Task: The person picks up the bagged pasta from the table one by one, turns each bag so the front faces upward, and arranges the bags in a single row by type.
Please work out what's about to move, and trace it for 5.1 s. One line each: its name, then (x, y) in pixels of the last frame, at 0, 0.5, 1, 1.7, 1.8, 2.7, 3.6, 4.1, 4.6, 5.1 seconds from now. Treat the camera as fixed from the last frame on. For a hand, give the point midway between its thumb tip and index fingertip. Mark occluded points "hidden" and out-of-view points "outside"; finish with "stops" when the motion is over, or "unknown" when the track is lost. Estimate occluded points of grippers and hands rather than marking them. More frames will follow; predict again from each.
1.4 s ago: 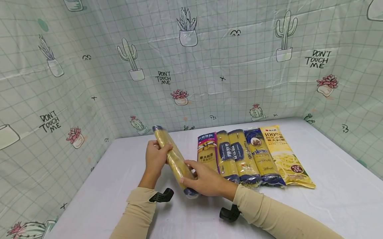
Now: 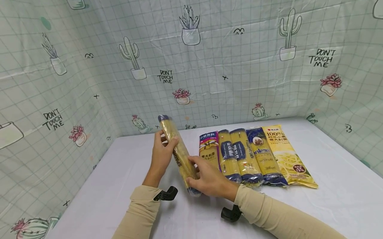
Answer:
clear spaghetti bag with blue ends and blue label: (180, 154) (181, 150) (183, 146) (189, 139) (189, 138) (189, 138) (189, 139) (191, 140) (195, 138) (197, 139)
left hand: (175, 133) (170, 127) (173, 132) (183, 137) (183, 137) (183, 135) (185, 135) (188, 136) (189, 137) (192, 139)
right hand: (188, 167) (187, 163) (189, 161) (195, 151) (195, 150) (194, 149) (194, 150) (195, 152) (200, 152) (203, 152)

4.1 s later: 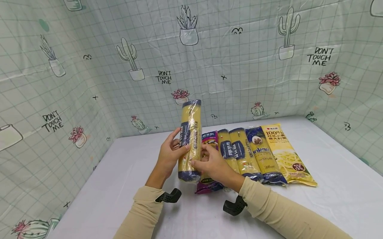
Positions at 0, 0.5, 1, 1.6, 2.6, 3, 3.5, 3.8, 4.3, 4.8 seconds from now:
clear spaghetti bag with blue ends and blue label: (190, 140) (194, 138) (196, 139) (193, 144) (189, 150) (188, 152) (188, 153) (188, 155) (189, 158) (190, 161)
left hand: (187, 136) (188, 137) (191, 139) (186, 137) (186, 141) (185, 142) (186, 144) (186, 145) (187, 148) (189, 150)
right hand: (194, 152) (199, 152) (202, 152) (199, 154) (195, 159) (193, 161) (193, 162) (193, 163) (196, 164) (197, 164)

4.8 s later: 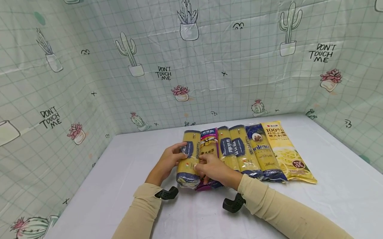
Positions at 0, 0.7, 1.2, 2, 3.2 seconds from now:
right hand: (197, 162) (197, 163) (196, 163) (196, 166) (204, 156)

